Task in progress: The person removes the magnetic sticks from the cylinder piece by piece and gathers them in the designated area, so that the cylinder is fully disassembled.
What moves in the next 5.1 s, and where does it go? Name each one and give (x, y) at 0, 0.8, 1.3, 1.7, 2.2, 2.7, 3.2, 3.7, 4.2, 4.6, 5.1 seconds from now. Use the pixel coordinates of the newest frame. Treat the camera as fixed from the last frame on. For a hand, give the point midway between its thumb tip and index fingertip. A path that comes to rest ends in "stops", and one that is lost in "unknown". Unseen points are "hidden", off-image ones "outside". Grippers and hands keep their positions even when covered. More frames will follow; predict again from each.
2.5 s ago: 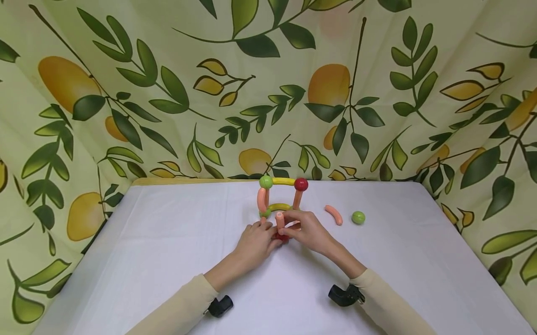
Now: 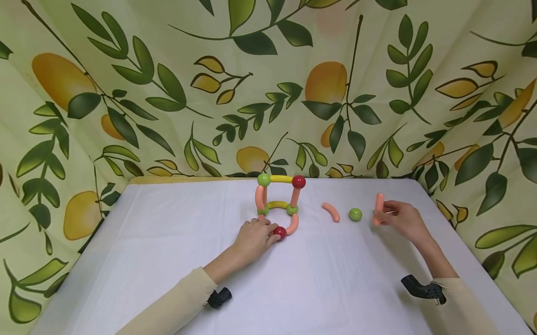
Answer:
curved pink magnetic stick: (258, 197) (258, 197) (258, 197) (258, 197) (258, 197) (258, 197) (259, 198) (260, 199) (260, 200) (259, 204) (270, 215)
green magnetic ball: (263, 180) (263, 180) (263, 180) (263, 180) (263, 180) (263, 180) (265, 179) (265, 181) (264, 182) (261, 186) (266, 197)
left hand: (281, 235) (281, 235) (279, 232) (274, 223) (265, 184) (264, 174) (265, 174) (266, 177) (265, 177) (262, 182) (270, 194)
right hand: (382, 211) (389, 220) (386, 215) (364, 211) (324, 215) (297, 217) (291, 217) (290, 219) (285, 218) (288, 220) (301, 221)

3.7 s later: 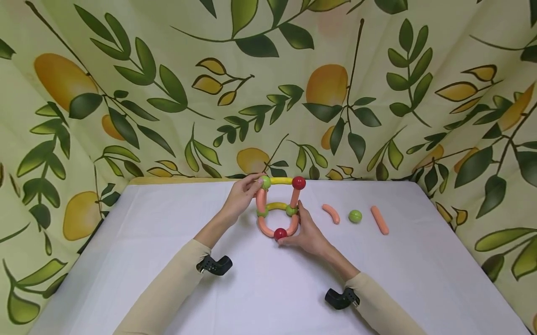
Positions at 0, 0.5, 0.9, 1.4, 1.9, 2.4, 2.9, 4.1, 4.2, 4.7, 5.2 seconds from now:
curved pink magnetic stick: (260, 200) (260, 201) (259, 205) (271, 216) (282, 220) (286, 218) stops
curved yellow magnetic stick: (281, 181) (281, 180) (278, 184) (278, 188) (277, 190) (271, 189) stops
green magnetic ball: (265, 182) (265, 183) (261, 188) (266, 198) (273, 205) stops
left hand: (266, 178) (265, 179) (262, 184) (271, 196) (277, 203) (279, 205) (269, 189) (277, 190) (278, 192) (283, 199) (284, 200)
right hand: (291, 220) (286, 219) (289, 222) (301, 222) (307, 217) (303, 212) (309, 207) (288, 222) stops

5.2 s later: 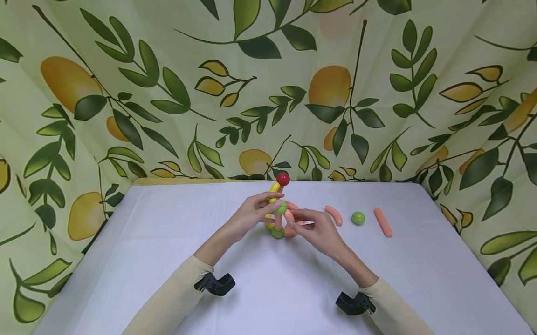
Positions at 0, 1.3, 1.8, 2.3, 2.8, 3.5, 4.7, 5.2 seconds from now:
curved pink magnetic stick: (289, 217) (318, 221) (342, 234) (349, 246) stops
left hand: (286, 201) (285, 202) (285, 202) (285, 200) (284, 200) (273, 194) (281, 174) (285, 175)
right hand: (291, 221) (320, 219) (345, 228) (368, 241) (367, 241) (354, 229) (289, 225) (276, 233)

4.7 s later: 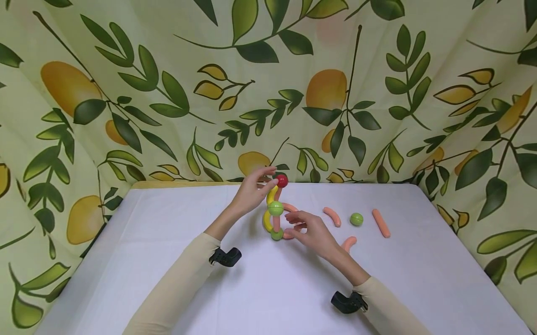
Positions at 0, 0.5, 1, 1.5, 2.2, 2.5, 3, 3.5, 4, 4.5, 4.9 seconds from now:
magnetic stick-and-ball cylinder frame: (284, 214) (283, 214) (283, 214) (281, 216) (279, 224) (280, 226) stops
curved yellow magnetic stick: (271, 195) (271, 195) (271, 196) (271, 201) (273, 217) (276, 221) (277, 226) stops
green magnetic ball: (276, 207) (276, 208) (276, 209) (280, 213) (292, 223) (296, 225) (298, 224) (300, 218) stops
left hand: (279, 175) (284, 176) (286, 180) (285, 185) (274, 197) (275, 201) (270, 208) (270, 211) (279, 220) stops
right hand: (288, 227) (275, 234) (275, 234) (279, 241) (290, 249) (293, 249) (293, 249) (297, 243) (309, 221) (301, 222) (300, 218)

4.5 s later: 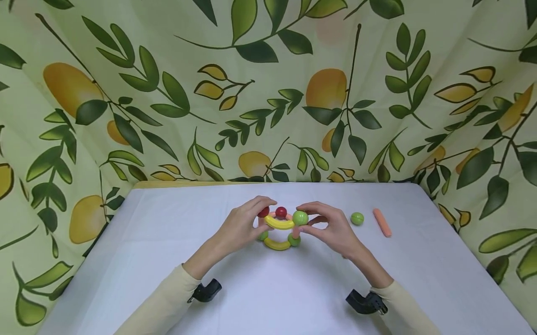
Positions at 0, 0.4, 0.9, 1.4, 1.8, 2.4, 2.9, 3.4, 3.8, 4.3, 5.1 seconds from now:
curved yellow magnetic stick: (279, 224) (281, 223) (282, 222) (282, 221) (282, 220) (281, 221) (281, 221) (279, 220) (277, 220) (272, 222) (266, 222)
left hand: (277, 219) (277, 219) (281, 221) (279, 217) (264, 220) (284, 219) (285, 218) (284, 218) (281, 218) (278, 220) (274, 229)

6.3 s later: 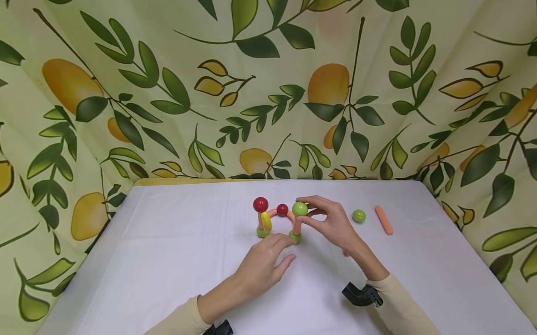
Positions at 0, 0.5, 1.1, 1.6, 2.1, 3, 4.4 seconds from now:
green magnetic ball: (300, 208) (300, 210) (299, 209) (299, 210) (299, 210) (301, 209) (357, 219)
left hand: (298, 253) (303, 243) (302, 227) stops
right hand: (300, 212) (300, 212) (299, 212) (300, 212) (302, 214) (303, 209) (361, 218)

